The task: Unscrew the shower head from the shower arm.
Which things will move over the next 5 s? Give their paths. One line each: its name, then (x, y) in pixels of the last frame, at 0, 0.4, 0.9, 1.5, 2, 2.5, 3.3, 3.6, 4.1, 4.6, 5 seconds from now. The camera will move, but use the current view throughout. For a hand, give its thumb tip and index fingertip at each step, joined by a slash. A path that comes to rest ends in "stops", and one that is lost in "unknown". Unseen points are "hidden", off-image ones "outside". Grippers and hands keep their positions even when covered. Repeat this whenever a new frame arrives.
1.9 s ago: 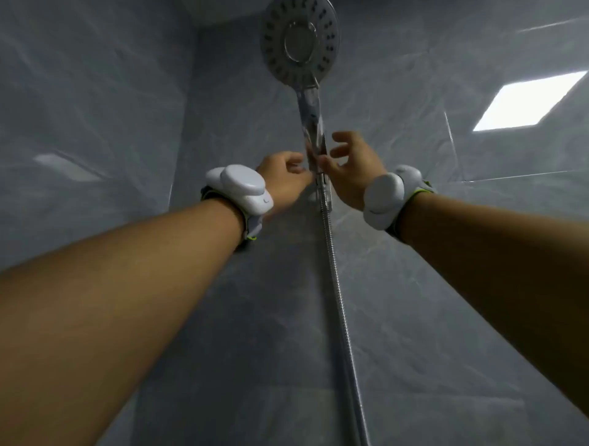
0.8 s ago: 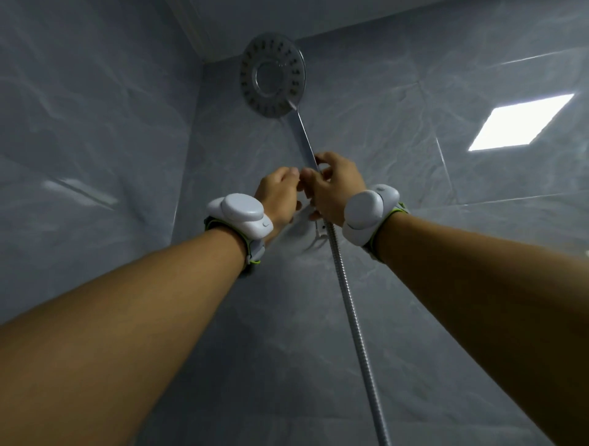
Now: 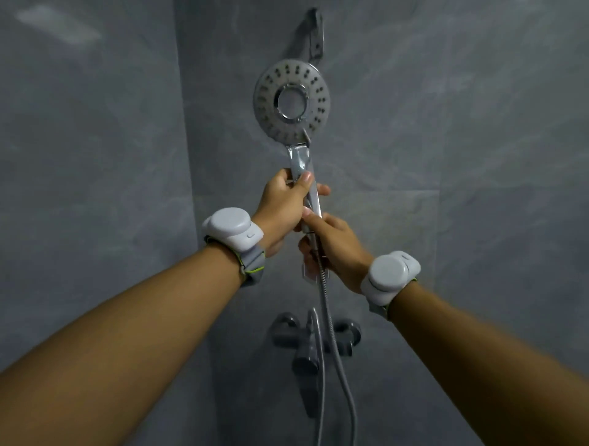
chrome handheld shower head: (297, 143) (270, 264) (223, 363) outside outside outside outside outside outside outside outside
metal shower hose: (344, 382) outside outside outside outside outside outside outside outside outside outside
left hand: (307, 173)/(309, 181) (299, 277)/(290, 308) (268, 400)/(290, 370) outside outside outside outside outside outside outside outside
right hand: (301, 207)/(299, 229) (296, 311)/(306, 333) (279, 400)/(300, 417) outside outside outside outside outside outside outside outside

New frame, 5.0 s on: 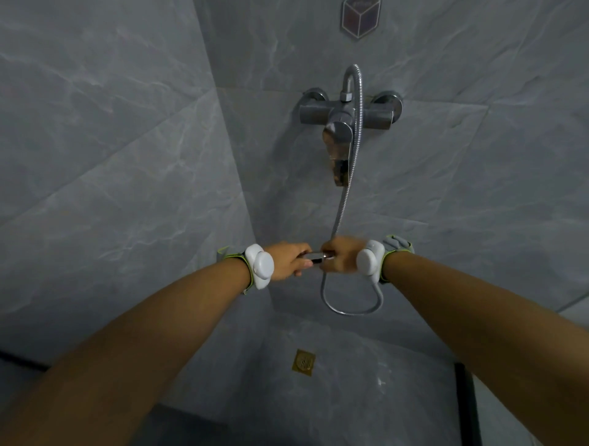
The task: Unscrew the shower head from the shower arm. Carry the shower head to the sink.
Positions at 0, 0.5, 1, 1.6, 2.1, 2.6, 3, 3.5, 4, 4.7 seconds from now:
chrome handheld shower head: (306, 258) (294, 266) (240, 257) (290, 261) (289, 263) (297, 250) (252, 280) (255, 307) (276, 298) (281, 326)
metal shower hose: (324, 294) (303, 287) (325, 291) (319, 287) (324, 289) (324, 280) (324, 295) (324, 246) (344, 225) (344, 225)
left hand: (311, 261)/(307, 261) (302, 258)/(295, 268) (302, 272)/(303, 254) (306, 263)/(299, 260) (301, 276)/(299, 256) (303, 250)/(296, 255) (296, 244)/(291, 242) (293, 266)/(284, 265) (293, 253)/(285, 249) (241, 324)/(237, 309)
right hand: (322, 264)/(328, 265) (318, 263)/(317, 260) (325, 264)/(321, 258) (322, 263)/(322, 256) (312, 265)/(313, 260) (316, 254)/(315, 240) (323, 253)/(328, 246) (326, 298)/(326, 291) (302, 273)/(294, 266) (260, 334)/(260, 333)

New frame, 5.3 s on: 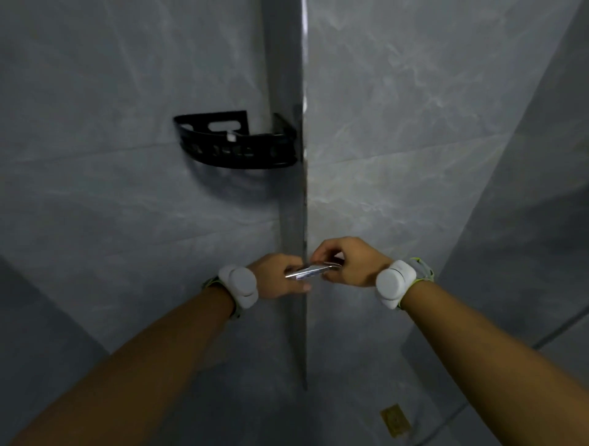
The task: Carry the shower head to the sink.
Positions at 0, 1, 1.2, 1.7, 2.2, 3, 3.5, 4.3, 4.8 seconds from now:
chrome handheld shower head: (327, 268) (192, 206) (202, 219) (265, 267) (390, 344) outside outside hidden hidden
gray toothbrush: (234, 139) (232, 138) (232, 126) (302, 111) (495, 272) outside hidden hidden hidden
left hand: (311, 286)/(303, 280) (184, 233)/(167, 246) (195, 240)/(179, 254) (252, 283)/(237, 296) (370, 342)/(378, 332) outside unknown
right hand: (324, 276)/(314, 263) (227, 141)/(224, 124) (229, 122)/(224, 114) (321, 99)/(318, 93) (497, 261)/(478, 254) outside unknown

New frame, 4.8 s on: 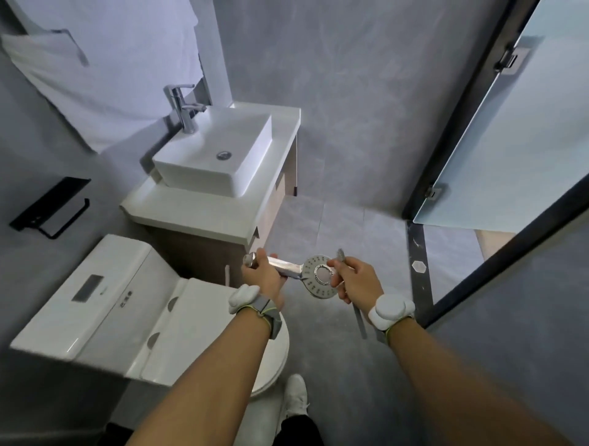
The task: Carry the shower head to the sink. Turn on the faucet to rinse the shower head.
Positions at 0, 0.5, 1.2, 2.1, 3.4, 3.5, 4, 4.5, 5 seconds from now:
chrome handheld shower head: (303, 272) (262, 180) (236, 136) (217, 132) stops
gray toothbrush: (352, 294) (295, 188) (273, 137) (240, 131) (201, 90) stops
left hand: (260, 249)/(261, 254) (226, 175)/(227, 181) (208, 141)/(212, 149) (211, 131)/(213, 138) (213, 127)/(213, 135) stops
right hand: (337, 261)/(327, 266) (280, 169)/(276, 171) (250, 125)/(254, 132) (223, 122)/(225, 128) (178, 84)/(187, 85) stops

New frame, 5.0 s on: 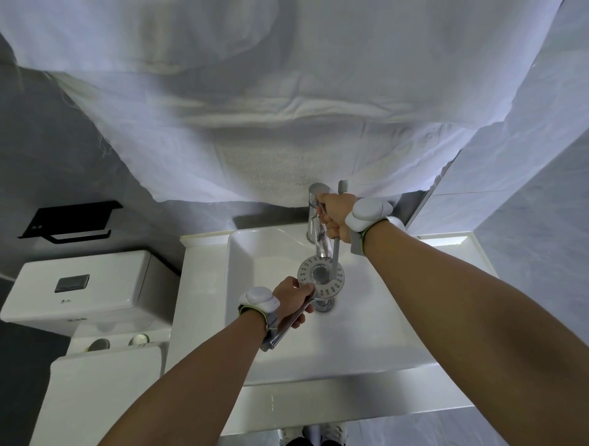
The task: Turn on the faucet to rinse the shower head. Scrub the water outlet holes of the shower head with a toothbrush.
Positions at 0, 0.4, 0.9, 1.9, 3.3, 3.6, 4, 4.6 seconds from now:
gray toothbrush: (339, 230) (338, 228) (361, 256) (338, 272) (341, 283) (332, 274) (336, 275) (333, 278)
left hand: (312, 284)/(306, 292) (311, 286)/(307, 297) (310, 283)/(303, 297) (316, 287)/(308, 296) (315, 306)/(306, 309) (313, 307)/(304, 310) (319, 305)/(310, 309) (316, 299)/(305, 303)
right hand: (319, 201)/(322, 209) (320, 199)/(321, 205) (335, 204)/(336, 226) (323, 272)/(327, 272) (328, 273)/(334, 290) (328, 273)/(336, 288) stops

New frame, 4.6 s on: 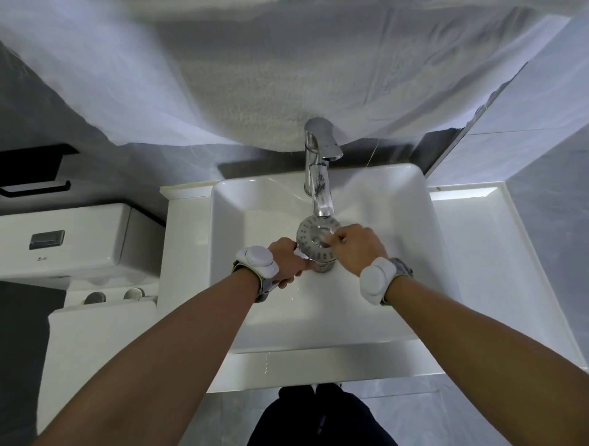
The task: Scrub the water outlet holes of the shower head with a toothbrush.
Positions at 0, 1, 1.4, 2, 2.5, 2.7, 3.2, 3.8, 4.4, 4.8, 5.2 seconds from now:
chrome handheld shower head: (307, 250) (308, 249) (306, 259) (297, 263) (298, 247) (296, 246) (295, 240) (300, 240) (303, 239) (310, 247) (314, 247)
gray toothbrush: (333, 239) (326, 240) (335, 245) (333, 245) (336, 246) (340, 235) (326, 254) (333, 246) (341, 240) (336, 246) (339, 245)
left hand: (313, 262)/(301, 266) (318, 261)/(306, 266) (312, 274)/(304, 258) (296, 251)/(291, 266) (297, 235)/(299, 254) (294, 235)/(299, 253) (293, 234)/(298, 254) (297, 234)/(303, 253) (300, 233)/(305, 253) (306, 238)/(308, 258) (308, 242)/(312, 258)
right hand: (330, 233)/(332, 248) (326, 233)/(327, 247) (338, 243)/(332, 253) (333, 240)/(334, 258) (334, 244)/(334, 260) (336, 231)/(337, 247) (328, 251)/(329, 263) (332, 242)/(333, 252) (339, 238)/(340, 252) (336, 240)/(337, 250) (340, 237)/(341, 249)

